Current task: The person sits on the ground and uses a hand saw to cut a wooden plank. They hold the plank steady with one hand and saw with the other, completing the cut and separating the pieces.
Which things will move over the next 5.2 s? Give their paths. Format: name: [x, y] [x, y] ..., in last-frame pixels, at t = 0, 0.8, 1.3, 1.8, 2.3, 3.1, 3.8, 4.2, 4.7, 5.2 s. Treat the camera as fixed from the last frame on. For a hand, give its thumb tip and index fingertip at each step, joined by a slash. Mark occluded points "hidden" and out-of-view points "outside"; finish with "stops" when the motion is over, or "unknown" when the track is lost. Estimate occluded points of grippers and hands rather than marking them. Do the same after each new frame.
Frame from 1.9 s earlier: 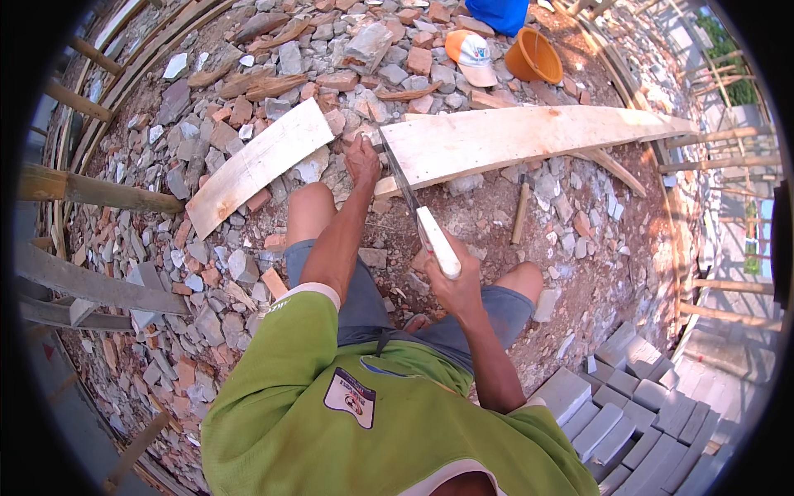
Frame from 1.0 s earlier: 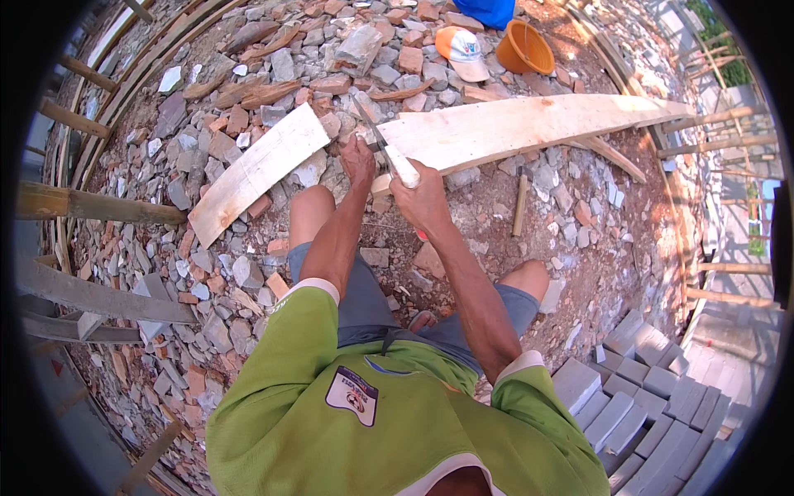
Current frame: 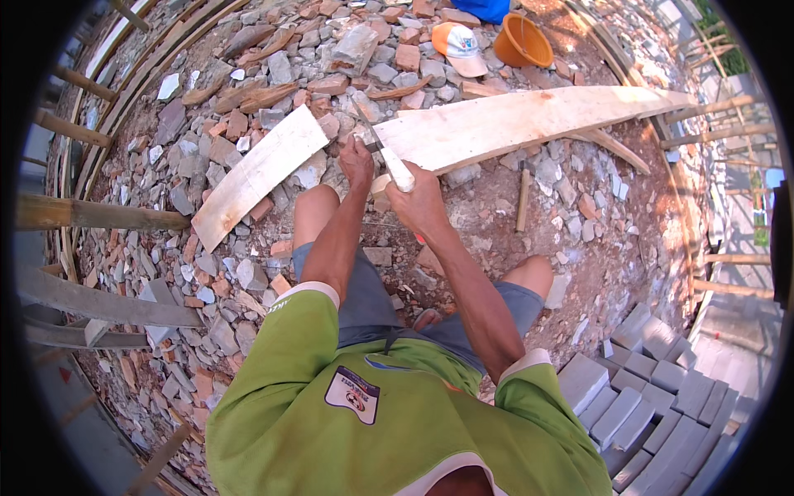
hand saw with white and red handle: [385, 150] [409, 183] [426, 207] [421, 218] [429, 228] [441, 241] [433, 243] [431, 239] [429, 236] [428, 234]
right hand: [392, 182]/[394, 170] [420, 219]/[419, 198] [440, 245]/[442, 217] [439, 263]/[437, 233] [444, 272]/[447, 238] [455, 290]/[460, 254] [443, 284]/[445, 248] [446, 290]/[450, 253] [444, 290]/[447, 250] [443, 292]/[446, 258]

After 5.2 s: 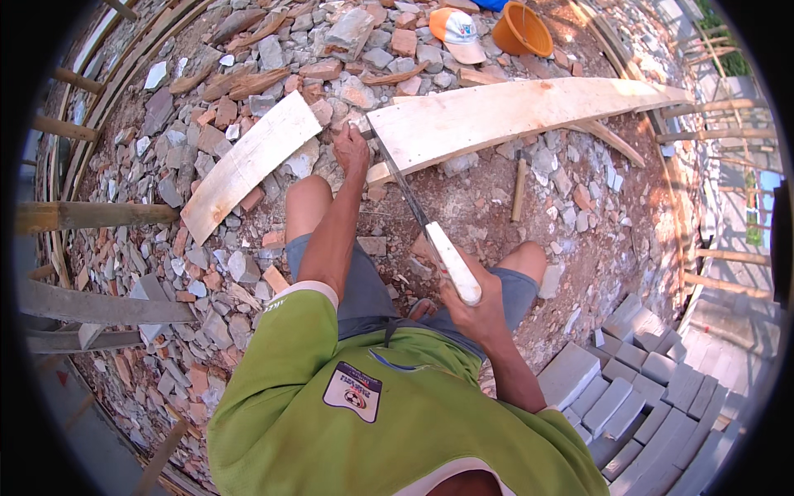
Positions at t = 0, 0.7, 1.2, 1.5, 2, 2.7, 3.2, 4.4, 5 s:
hand saw with white and red handle: [429, 227] [421, 191] [419, 192] [427, 213] [433, 226] [441, 237] [442, 241] [404, 164] [386, 140]
right hand: [445, 287]/[448, 252] [435, 233]/[434, 216] [438, 235]/[435, 212] [442, 263]/[444, 231] [441, 268]/[444, 236] [451, 284]/[453, 247] [454, 289]/[453, 252] [420, 205]/[418, 195] [398, 174]/[402, 171]

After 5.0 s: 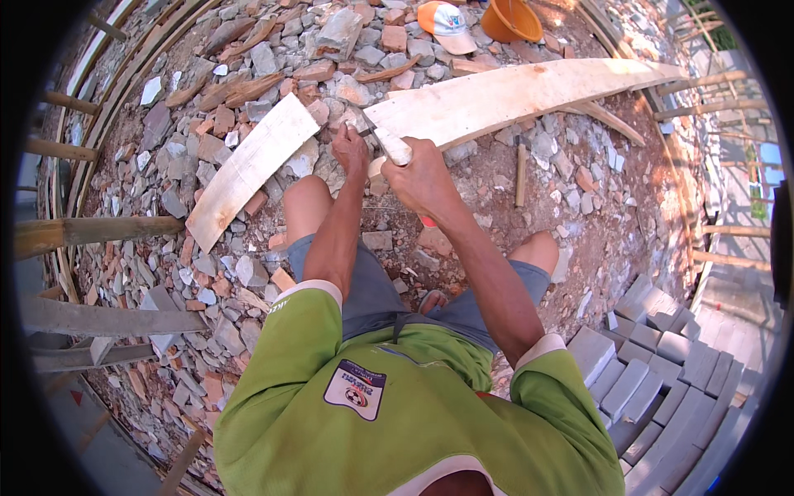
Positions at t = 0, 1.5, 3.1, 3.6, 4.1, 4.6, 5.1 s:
hand saw with white and red handle: [378, 133] [385, 169] [372, 155] [438, 180] [425, 168] [411, 151] [367, 131]
left hand: [349, 126]/[351, 126] [333, 130]/[338, 139] [341, 133]/[348, 141] [335, 133]/[342, 141] [360, 130]/[352, 137] stops
right hand: [393, 165]/[397, 162] [405, 213]/[399, 182] [389, 190]/[392, 165] [465, 202]/[465, 165] [450, 193]/[458, 145] [439, 172]/[435, 129] [377, 130]/[384, 104]

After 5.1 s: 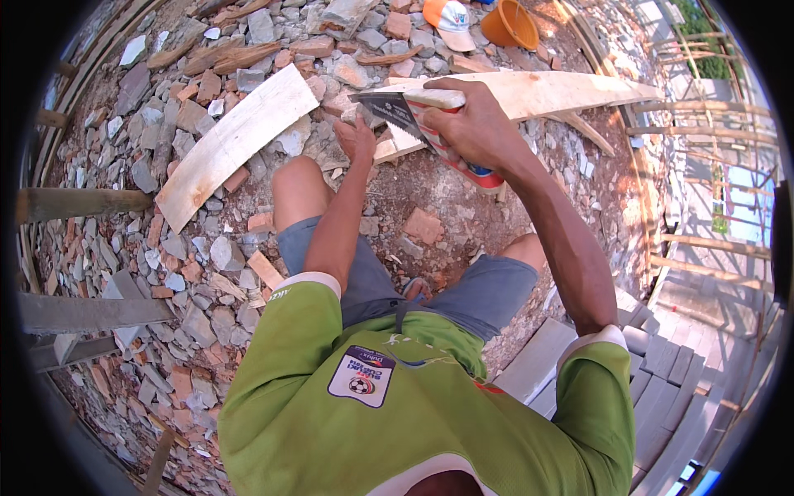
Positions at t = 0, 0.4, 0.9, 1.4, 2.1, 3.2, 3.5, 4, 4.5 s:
hand saw with white and red handle: [413, 113] [422, 119] [447, 142] [446, 208] [421, 178] [410, 149] [456, 244] [461, 258] [458, 257]
small wooden offcut block: [357, 115] [355, 117] [352, 120] [397, 125] stops
left hand: [363, 116]/[350, 124] [354, 111]/[339, 115] [345, 113]/[323, 116] [359, 129]/[358, 141] [358, 134]/[353, 139] stops
right hand: [431, 114]/[431, 90] [437, 122]/[436, 99] [473, 152]/[466, 127] [460, 254]/[470, 214] [427, 225]/[435, 187] [417, 194]/[421, 161] [470, 290]/[475, 254] [470, 290]/[477, 254] [464, 303]/[470, 267]

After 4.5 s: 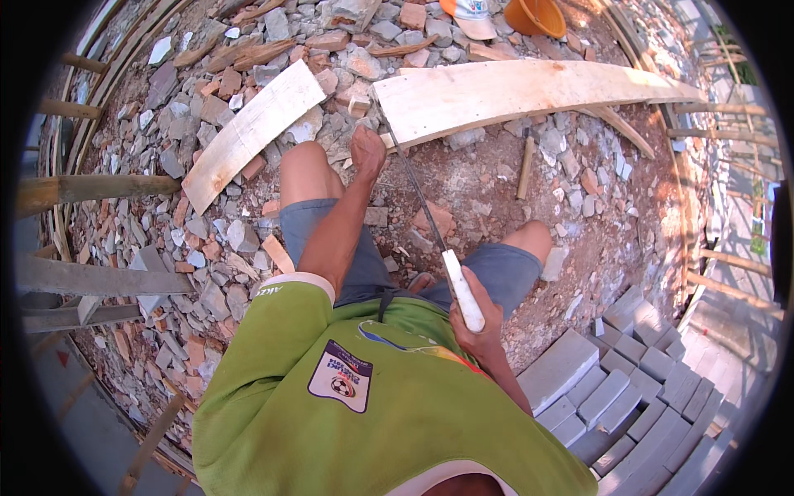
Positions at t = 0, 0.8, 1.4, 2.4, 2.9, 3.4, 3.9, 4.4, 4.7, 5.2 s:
hand saw with white and red handle: [448, 253] [413, 172] [457, 244] [442, 236] [427, 203] [437, 221] [426, 195] stops
right hand: [451, 303]/[460, 265] [424, 225]/[430, 185] [468, 298]/[475, 254] [453, 298]/[463, 255] [434, 259]/[445, 215] [445, 279]/[455, 235] [434, 254]/[443, 208] [434, 251]/[445, 209] [443, 248]/[448, 204] [443, 248]/[450, 202]

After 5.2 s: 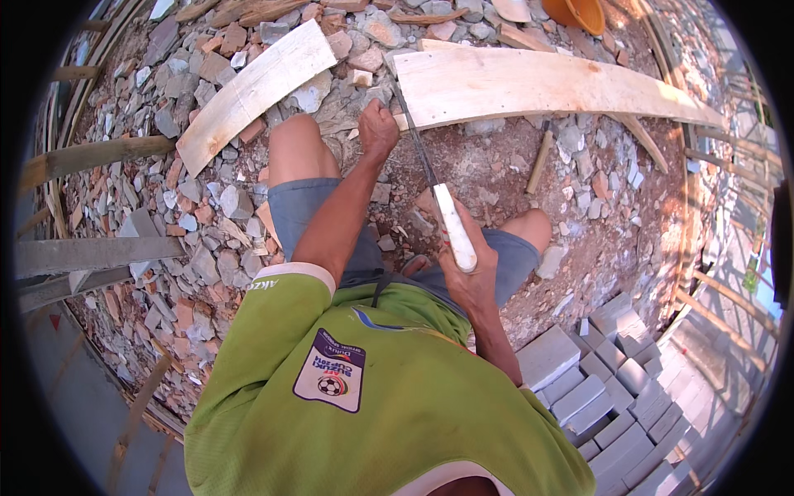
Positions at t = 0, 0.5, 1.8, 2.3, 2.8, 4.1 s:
hand saw with white and red handle: [438, 187] [436, 185] [448, 213] [457, 243] [431, 181] [458, 253]
right hand: [445, 249]/[460, 202] [448, 252]/[460, 203] [450, 263]/[467, 228] [456, 295]/[479, 259] [429, 234]/[445, 201] [460, 294]/[477, 261]

